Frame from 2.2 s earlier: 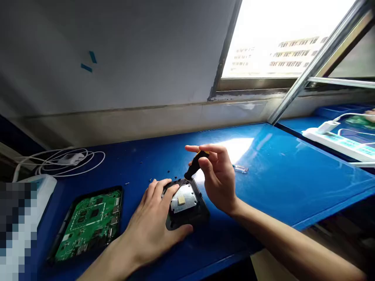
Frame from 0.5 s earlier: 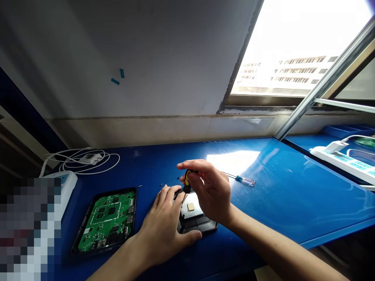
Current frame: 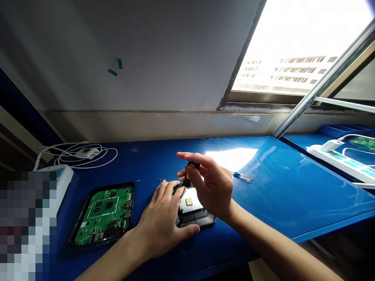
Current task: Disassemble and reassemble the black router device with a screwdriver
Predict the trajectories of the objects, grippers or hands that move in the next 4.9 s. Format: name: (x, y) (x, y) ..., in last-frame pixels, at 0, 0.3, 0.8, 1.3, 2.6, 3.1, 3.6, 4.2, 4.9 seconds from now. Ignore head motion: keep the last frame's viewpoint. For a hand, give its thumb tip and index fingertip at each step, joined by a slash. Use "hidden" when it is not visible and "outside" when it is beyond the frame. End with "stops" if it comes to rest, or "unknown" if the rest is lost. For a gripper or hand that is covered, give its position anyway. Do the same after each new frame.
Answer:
right hand: (188, 168)/(184, 158) (179, 186)/(178, 171) (176, 182)/(174, 164) (182, 176)/(181, 164) (179, 178)/(174, 161) (180, 177)/(176, 160) (186, 179)/(180, 163) (188, 174)/(181, 164) (197, 169)/(178, 162)

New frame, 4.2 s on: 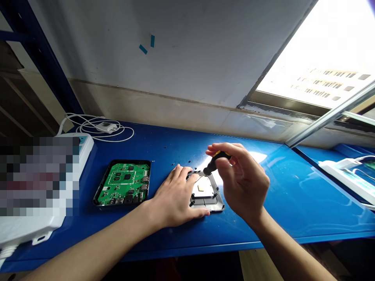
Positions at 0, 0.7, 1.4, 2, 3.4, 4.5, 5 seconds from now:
black and yellow screwdriver: (212, 165) (213, 166) (214, 164) (217, 165) (222, 150) (250, 151) (227, 160)
left hand: (210, 214)/(200, 176) (210, 214)/(200, 179) (210, 214)/(199, 178) (209, 213)/(199, 178) (201, 211)/(192, 162) (199, 214)/(193, 171) (197, 202)/(197, 184)
right hand: (217, 158)/(213, 148) (227, 155)/(211, 145) (219, 157)/(215, 143) (215, 159)/(213, 147) (225, 142)/(226, 138) (252, 138)/(254, 136) (217, 156)/(215, 152)

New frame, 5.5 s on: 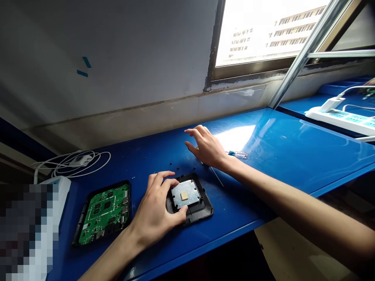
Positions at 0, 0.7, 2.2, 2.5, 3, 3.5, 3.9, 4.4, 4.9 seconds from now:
square metal plate with yellow thermal pad: (185, 194) (176, 178) (175, 175) (175, 177) (175, 188) (175, 187) (171, 183) stops
left hand: (182, 204)/(180, 188) (171, 185)/(168, 169) (168, 180)/(166, 164) (167, 181)/(168, 165) (176, 189)/(173, 171) (175, 190)/(173, 170) (178, 189)/(169, 170) stops
right hand: (187, 143)/(185, 133) (188, 173)/(181, 147) (176, 187)/(174, 162) (176, 191)/(174, 165) (171, 201)/(167, 175) (173, 202)/(168, 174) (174, 213)/(165, 164) (171, 195)/(165, 169) (173, 192)/(167, 168)

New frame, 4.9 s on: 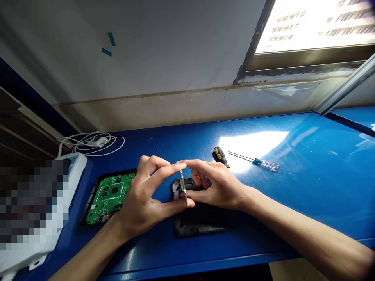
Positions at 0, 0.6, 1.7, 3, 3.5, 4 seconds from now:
square metal plate with yellow thermal pad: (184, 187) (182, 178) (185, 182) (186, 191) (177, 180) (179, 181)
left hand: (191, 194)/(185, 167) (182, 188)/(175, 163) (179, 185)/(180, 167) (190, 203)/(183, 174) (191, 198)/(180, 168) (190, 197)/(180, 164)
right hand: (182, 192)/(180, 166) (189, 189)/(188, 160) (184, 202)/(189, 166) (179, 213)/(180, 173) (181, 209)/(179, 161) (183, 199)/(181, 167)

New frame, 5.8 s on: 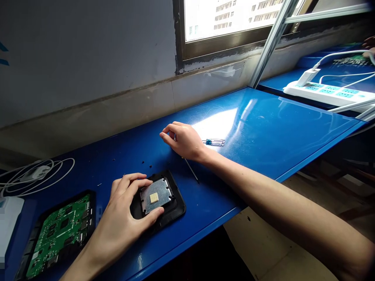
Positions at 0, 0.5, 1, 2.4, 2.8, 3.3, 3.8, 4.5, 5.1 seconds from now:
black and yellow screwdriver: (187, 162) (187, 162) (178, 148) (150, 140) (149, 145) (149, 144) (149, 145) (147, 146) (149, 144)
left hand: (161, 202)/(153, 185) (159, 203)/(152, 185) (158, 201)/(154, 186) (157, 198)/(153, 185) (163, 207)/(158, 185) (165, 212)/(162, 185) (166, 208)/(164, 184) (165, 206)/(164, 183) (166, 204)/(164, 183)
right hand: (160, 133)/(163, 136) (164, 136)/(169, 133) (172, 145)/(176, 142) (158, 122)/(159, 106) (155, 127)/(155, 111) (155, 128)/(154, 112) (155, 128)/(155, 112) (153, 130)/(155, 114) (156, 127)/(158, 114)

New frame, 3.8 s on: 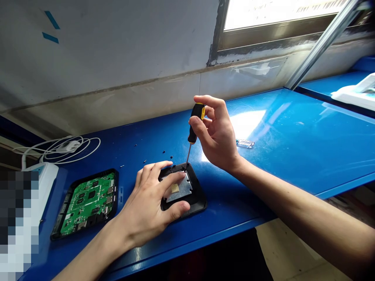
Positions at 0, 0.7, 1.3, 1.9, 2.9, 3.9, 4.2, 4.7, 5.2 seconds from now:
black and yellow screwdriver: (193, 133) (189, 134) (187, 133) (174, 139) (160, 148) (162, 152) (160, 148) (156, 151) (154, 152)
left hand: (188, 201)/(185, 177) (186, 199)/(184, 176) (188, 198)/(185, 176) (187, 193)/(183, 178) (183, 196)/(180, 179) stops
right hand: (192, 117)/(193, 101) (189, 119)/(192, 102) (190, 117)/(193, 104) (187, 135)/(185, 106) (183, 137)/(174, 116) (172, 144)/(174, 114) (184, 133)/(171, 106) (178, 138)/(166, 110) (174, 143)/(161, 110)

